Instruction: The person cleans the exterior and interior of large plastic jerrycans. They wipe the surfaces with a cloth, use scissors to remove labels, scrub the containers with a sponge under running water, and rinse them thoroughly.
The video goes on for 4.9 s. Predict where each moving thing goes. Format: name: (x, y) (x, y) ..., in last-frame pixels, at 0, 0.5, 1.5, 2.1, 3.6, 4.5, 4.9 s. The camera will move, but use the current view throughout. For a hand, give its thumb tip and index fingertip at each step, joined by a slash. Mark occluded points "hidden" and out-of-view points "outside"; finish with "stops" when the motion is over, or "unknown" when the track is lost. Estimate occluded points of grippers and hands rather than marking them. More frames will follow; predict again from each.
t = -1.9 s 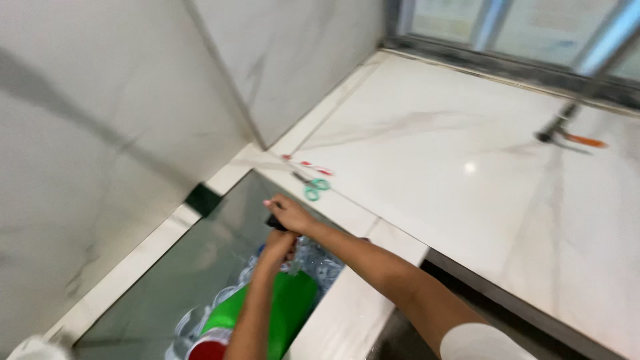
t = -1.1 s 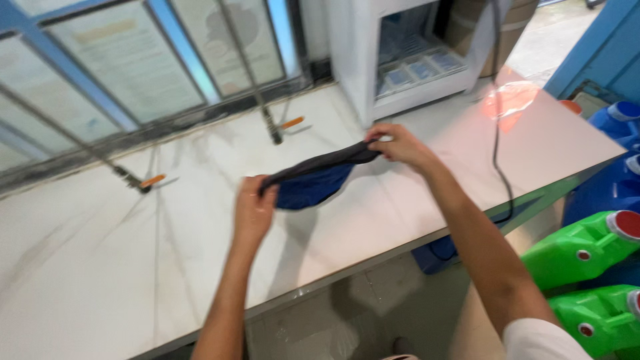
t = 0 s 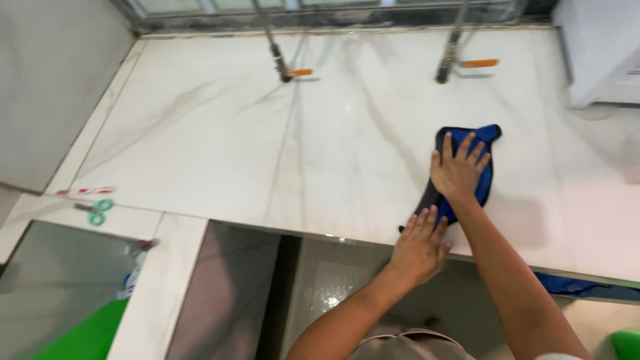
blue and dark grey cloth: (460, 175) (287, 148) (331, 118) (383, 87) (142, 191) (51, 202) (219, 93)
teal-handled scissors: (95, 210) (95, 210) (95, 210) (95, 210) (110, 237) outside outside
red and white toothbrush: (86, 191) (86, 191) (86, 191) (86, 191) (60, 240) outside outside
left hand: (449, 244)/(443, 217) (285, 204)/(281, 185) (312, 180)/(317, 160) (361, 148)/(372, 132) (93, 227)/(87, 239) outside (220, 142)/(213, 119)
right hand: (433, 152)/(449, 133) (269, 138)/(279, 118) (361, 89)/(355, 86) (375, 76)/(389, 62) (102, 192)/(99, 180) (35, 166)/(27, 176) (215, 60)/(213, 66)

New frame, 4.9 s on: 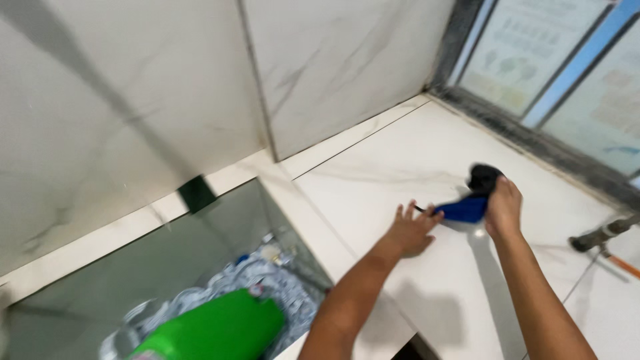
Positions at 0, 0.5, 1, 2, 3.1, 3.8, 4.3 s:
blue and dark grey cloth: (472, 200) (510, 179) (304, 179) (394, 223) outside outside (175, 230)
left hand: (433, 239)/(440, 213) (460, 206)/(462, 187) (293, 224)/(283, 209) (302, 297)/(291, 277) outside outside (193, 241)/(188, 225)
right hand: (502, 176)/(488, 175) (499, 156)/(522, 153) (295, 171)/(289, 158) (369, 221)/(369, 203) outside outside (160, 231)/(151, 221)

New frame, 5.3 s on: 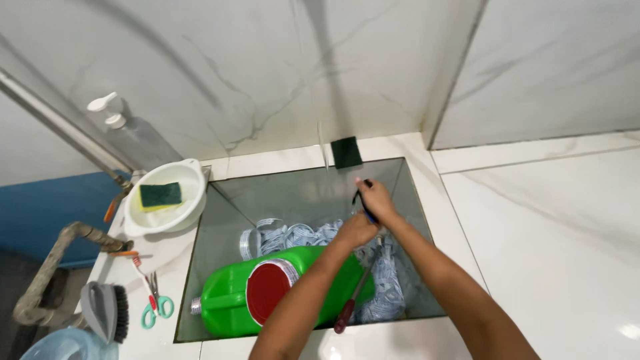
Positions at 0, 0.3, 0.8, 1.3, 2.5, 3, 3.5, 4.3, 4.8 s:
blue and dark grey cloth: (368, 205) (380, 216) (419, 282) (506, 313) (507, 316) (584, 305) (608, 351) hidden hidden
green plastic jerrycan: (275, 292) (275, 292) (275, 292) (275, 292) (275, 292) (275, 292) (275, 292) (306, 265) (343, 235)
large red screw lid: (269, 293) (269, 293) (269, 293) (269, 293) (269, 293) (269, 293) (269, 293) (314, 205) (368, 194)
long brush with dark red handle: (358, 285) (358, 285) (358, 285) (358, 285) (358, 285) (358, 285) (422, 288) stops
clear water hose: (318, 115) (318, 115) (318, 115) (318, 115) hidden hidden hidden (320, 96) (318, 94)
large white plastic seal band: (285, 267) (285, 267) (285, 267) (285, 267) (285, 267) (285, 267) (285, 267) (321, 227) (369, 215)
small white plastic spout seal: (196, 306) (196, 306) (196, 306) (196, 306) (196, 306) (196, 306) (196, 306) (228, 280) (269, 206)
left hand: (382, 220)/(371, 213) (361, 191)/(363, 196) (430, 205)/(431, 218) (489, 222)/(484, 231) (428, 274)/(426, 251) (303, 297)/(309, 285) (458, 338)/(460, 330) (285, 240)/(275, 238) (338, 208)/(320, 191)
right hand: (358, 178)/(362, 185) (420, 204)/(418, 205) (450, 254)/(430, 257) (579, 298)/(568, 293) (456, 288)/(478, 268) (573, 288)/(591, 274) (460, 255)/(462, 234) (325, 158)/(318, 161) (322, 156)/(318, 163)

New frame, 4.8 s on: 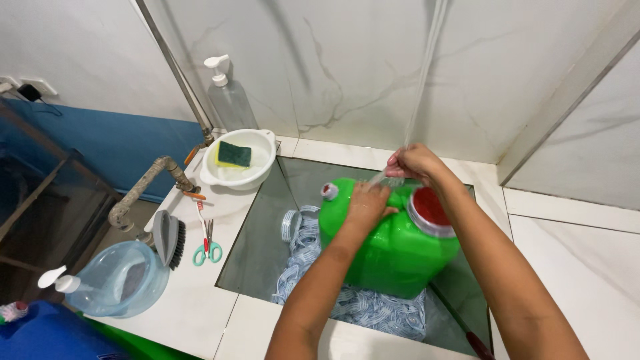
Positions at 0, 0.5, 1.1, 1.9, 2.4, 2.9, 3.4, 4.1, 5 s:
teal-handled scissors: (208, 247) (208, 247) (208, 247) (225, 249) (372, 229) (409, 247) (450, 274) (338, 249) (312, 257)
green plastic jerrycan: (392, 240) (400, 278) (377, 278) (396, 276) (394, 285) (407, 297) (358, 284) (332, 261) (326, 269)
large red screw lid: (433, 207) (463, 304) (436, 298) (465, 311) (472, 302) (491, 321) (423, 291) (335, 257) (319, 272)
clear water hose: (420, 95) (410, 124) (398, 176) stops
large white plastic seal band: (428, 228) (438, 301) (425, 292) (447, 293) (449, 275) (458, 337) (433, 324) (345, 284) (328, 299)
small white plastic spout seal: (329, 191) (343, 254) (325, 267) hidden hidden hidden hidden hidden hidden
left hand: (396, 212)/(384, 191) (401, 283)/(406, 274) (333, 284)/(340, 269) (365, 275)/(360, 267) (338, 255)/(335, 269) (330, 243)/(298, 237) (404, 293)/(392, 270) (314, 257)/(310, 241) (304, 254)/(307, 244)
right hand: (395, 158)/(389, 163) (388, 191)/(387, 192) (225, 249)/(231, 248) (242, 250)/(248, 241) (374, 230)/(379, 228) (402, 244)/(407, 247) (442, 265)/(439, 263) (326, 251)/(342, 238) (307, 263)/(318, 252)

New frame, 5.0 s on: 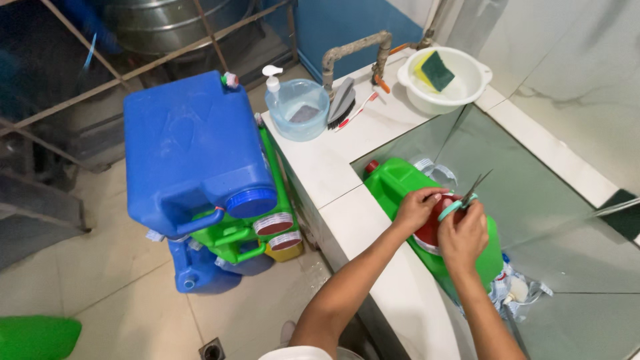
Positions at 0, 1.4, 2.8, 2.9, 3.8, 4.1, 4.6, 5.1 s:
teal-handled scissors: (461, 201) (527, 169) (539, 192) (570, 185) (586, 173) outside (409, 125) (383, 114)
large red screw lid: (438, 220) (446, 222) (506, 189) (512, 180) (502, 155) (503, 89) (471, 170) (465, 160)
large white plastic seal band: (426, 245) (447, 243) (498, 181) (502, 175) (484, 186) (554, 277) (529, 281) (529, 281)
left hand: (440, 196)/(447, 192) (455, 205)/(436, 198) (519, 183)/(521, 161) (515, 177)/(515, 160) (487, 169)/(496, 157) (482, 117)/(488, 101) (456, 160)/(471, 169) (454, 160)/(456, 171)
right hand: (448, 203)/(463, 203) (526, 163)/(503, 164) (538, 191)/(516, 200) (539, 184)/(531, 192) (572, 187)/(588, 181) (628, 286)/outside (411, 140)/(415, 128) (389, 122)/(387, 124)

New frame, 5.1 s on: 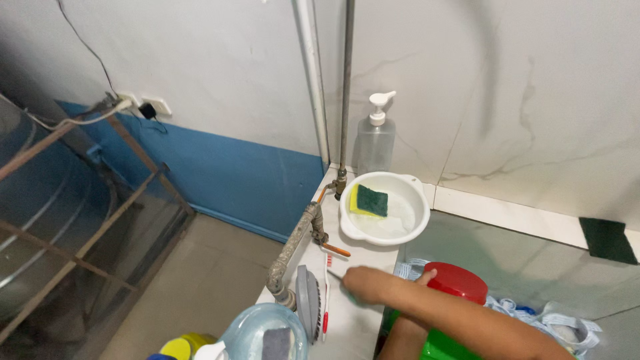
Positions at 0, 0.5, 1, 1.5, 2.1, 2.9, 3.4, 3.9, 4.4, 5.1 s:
teal-handled scissors: (347, 283) (347, 327) stops
green plastic jerrycan: (440, 346) (440, 346) (440, 346) (440, 346) (440, 346) (440, 346) outside outside (484, 341) (467, 320)
large red screw lid: (456, 284) (433, 295) (466, 287) (543, 307) (576, 319) (360, 301) stops
yellow and green sponge: (368, 201) (361, 211) (424, 202) (547, 280) (584, 268) (583, 294) (562, 306) (552, 283) (547, 275) outside
left hand: (434, 273)/(441, 280) (424, 265)/(438, 264) (433, 263)/(456, 263) (508, 273)/(536, 277) (527, 281)/(555, 285) (397, 338)/(402, 309) (545, 355)/(535, 339) (524, 352)/(509, 339) (491, 323)/(465, 301) (447, 282)/(427, 290)
right hand: (356, 285)/(355, 286) (363, 221)/(366, 208) (440, 206)/(438, 194) (537, 283)/(536, 268) (567, 277)/(568, 266) (575, 281)/(568, 277) (565, 312)/(563, 298) (553, 289)/(544, 283) (544, 294)/(545, 278) outside

